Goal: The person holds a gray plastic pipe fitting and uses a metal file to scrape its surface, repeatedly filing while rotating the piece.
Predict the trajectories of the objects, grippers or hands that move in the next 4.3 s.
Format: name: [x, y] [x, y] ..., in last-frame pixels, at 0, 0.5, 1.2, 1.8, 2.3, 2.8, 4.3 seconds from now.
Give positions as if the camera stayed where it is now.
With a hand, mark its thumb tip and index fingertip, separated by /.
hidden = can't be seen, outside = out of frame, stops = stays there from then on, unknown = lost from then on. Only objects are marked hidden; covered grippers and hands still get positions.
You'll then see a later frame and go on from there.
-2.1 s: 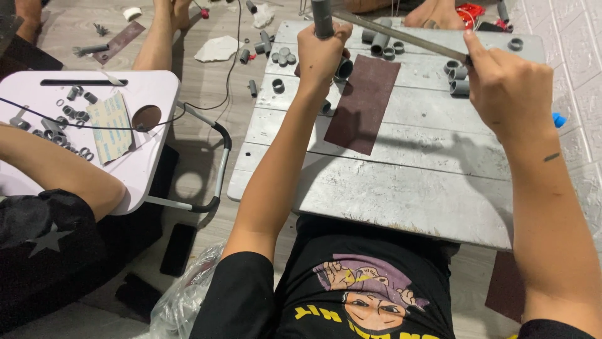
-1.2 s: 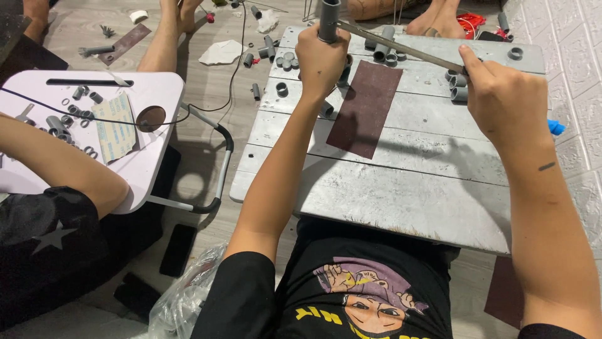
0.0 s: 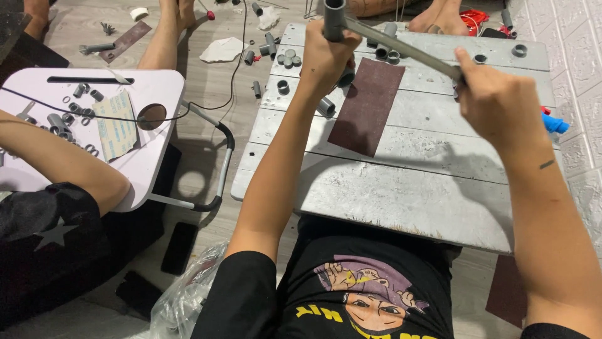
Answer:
gray plastic pipe fitting: [334, 33] [365, 82] [347, 37] [348, 36] [344, 36] [336, 34] [328, 28]
long metal file: [410, 51] [444, 68] [414, 56] [416, 56] [409, 62] [374, 88] [384, 75]
left hand: [357, 38]/[348, 43] [371, 112]/[367, 92] [355, 39]/[345, 49] [369, 34]/[358, 48] [358, 41]/[349, 50] [338, 39]/[329, 45] [341, 22]/[329, 41]
right hand: [474, 81]/[460, 49] [496, 56]/[488, 49] [456, 91]/[462, 93] [475, 92]/[460, 80] [472, 95]/[455, 72] [392, 138]/[405, 138] [413, 115]/[400, 121]

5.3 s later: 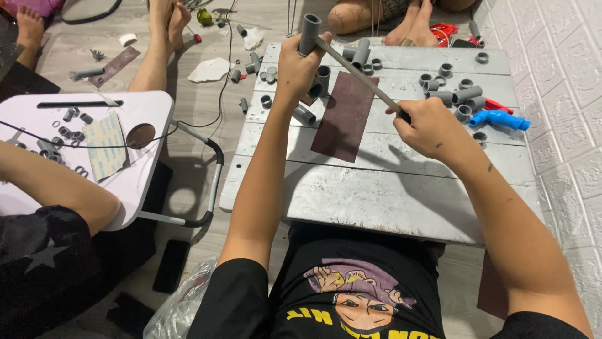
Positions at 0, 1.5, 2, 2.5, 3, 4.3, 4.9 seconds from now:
gray plastic pipe fitting: [308, 45] [299, 60] [301, 67] [302, 67] [304, 67] [320, 76] [326, 77]
long metal file: [361, 78] [366, 63] [364, 64] [362, 68] [358, 72] [374, 113] [389, 91]
left hand: [330, 35]/[318, 58] [280, 17]/[317, 47] [286, 28]/[311, 48] [292, 30]/[312, 52] [290, 26]/[317, 49] [312, 39]/[326, 57] [312, 35]/[331, 58]
right hand: [403, 119]/[391, 120] [405, 111]/[402, 108] [406, 113]/[407, 114] [404, 113]/[403, 113] [392, 108]/[390, 103] [393, 135]/[414, 143] [425, 118]/[433, 128]

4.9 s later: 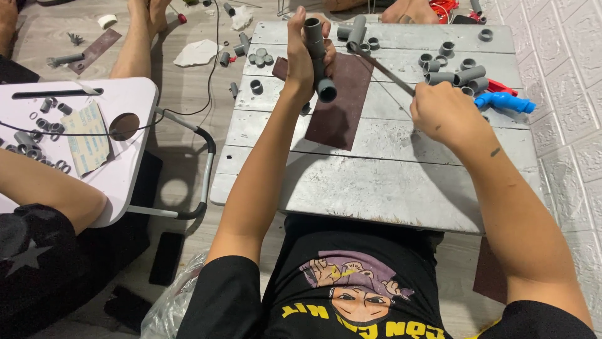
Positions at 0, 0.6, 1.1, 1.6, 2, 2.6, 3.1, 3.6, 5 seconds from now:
gray plastic pipe fitting: [319, 59] [344, 49] [352, 56] [352, 53] [358, 61] [348, 51] [326, 38] [306, 36] [374, 71]
long metal file: [388, 73] [393, 31] [374, 31] [364, 41] [356, 42] [358, 37] [365, 36] [375, 41] [366, 49]
left hand: [303, 12]/[324, 38] [347, 31]/[354, 20] [354, 52]/[365, 55] [352, 49]/[365, 56] [359, 57]/[360, 67] [349, 47]/[350, 53] [329, 34]/[338, 37] [309, 22]/[307, 32] [385, 76]/[384, 77]
right hand: [426, 102]/[433, 113] [417, 64]/[425, 74] [405, 75]/[414, 77] [414, 70]/[408, 66] [409, 73]/[404, 59] [412, 71]/[407, 54] [419, 67]/[413, 52] [434, 68]/[420, 56] [406, 75]/[401, 67]

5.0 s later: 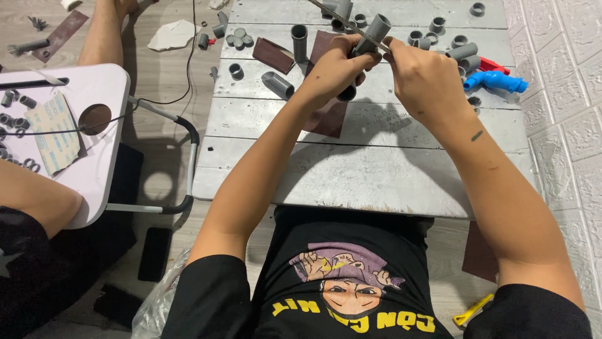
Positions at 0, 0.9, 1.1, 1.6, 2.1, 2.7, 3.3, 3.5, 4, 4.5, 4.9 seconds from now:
gray plastic pipe fitting: [363, 53] [343, 43] [332, 33] [313, 28] [317, 24] [365, 53] [326, 27] [323, 26] [363, 54] [323, 30] [349, 42]
long metal file: [354, 28] [348, 30] [353, 30] [364, 26] [362, 22] [347, 26] [364, 23] [370, 21] [352, 29] [376, 24] [363, 25]
left hand: [375, 58]/[374, 59] [352, 48]/[356, 49] [343, 38]/[344, 38] [328, 27]/[324, 30] [330, 23]/[327, 27] [380, 57]/[377, 53] [341, 25]/[337, 30] [338, 26]/[335, 29] [378, 60]/[374, 61] [336, 30]/[337, 27] [366, 44]/[361, 49]
right hand: [398, 56]/[391, 48] [394, 59]/[391, 55] [399, 59]/[395, 51] [411, 51]/[408, 48] [417, 45]/[414, 45] [408, 55]/[406, 58] [425, 47]/[421, 49] [429, 48]/[424, 50] [407, 55]/[409, 58] [431, 44]/[425, 45] [406, 49]/[406, 51]

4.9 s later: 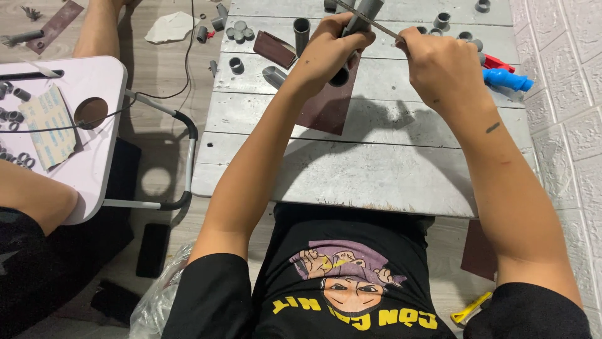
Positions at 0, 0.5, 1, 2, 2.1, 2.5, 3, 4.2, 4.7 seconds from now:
gray plastic pipe fitting: [353, 36] [363, 45] [350, 31] [343, 27] [354, 34] [331, 18] [370, 47] [369, 52] [359, 43]
long metal file: [367, 19] [358, 21] [360, 16] [350, 10] [343, 12] [361, 5] [333, 16] [339, 18] [342, 18]
left hand: [370, 39]/[365, 43] [378, 50]/[376, 50] [368, 37]/[364, 38] [357, 36]/[357, 31] [370, 38]/[366, 41] [347, 18]/[346, 16] [383, 51]/[378, 55] [381, 54]/[383, 57] [377, 44]/[368, 51]
right hand: [410, 44]/[410, 46] [405, 46]/[405, 50] [414, 40]/[410, 41] [429, 36]/[425, 41] [416, 38]/[417, 44] [442, 34]/[430, 35] [420, 48]/[411, 47] [408, 52]/[407, 56] [409, 43]/[414, 48]

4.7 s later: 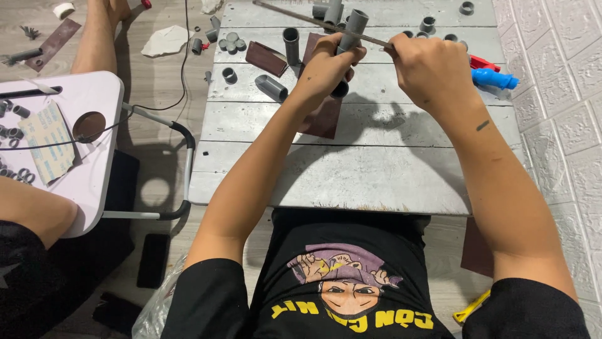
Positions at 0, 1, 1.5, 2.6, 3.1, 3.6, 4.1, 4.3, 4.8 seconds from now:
gray plastic pipe fitting: [346, 50] [317, 31] [303, 30] [339, 46] [342, 47] [341, 48] [328, 36] [308, 28] [320, 38]
long metal file: [329, 26] [358, 24] [361, 21] [344, 28] [343, 28] [328, 24] [345, 24] [351, 16] [347, 19]
left hand: [363, 50]/[355, 57] [334, 29]/[332, 26] [318, 27]/[313, 28] [354, 49]/[344, 58] [355, 51]/[345, 58] [356, 51]/[352, 59] [343, 42]/[345, 40] [324, 29]/[320, 25] [333, 40]/[330, 43]
right hand: [395, 48]/[401, 53] [411, 45]/[412, 46] [432, 41]/[421, 43] [402, 49]/[396, 53] [386, 51]/[387, 54] [392, 49]/[392, 54] [396, 45]/[399, 51] [419, 35]/[416, 41] [434, 39]/[423, 43]

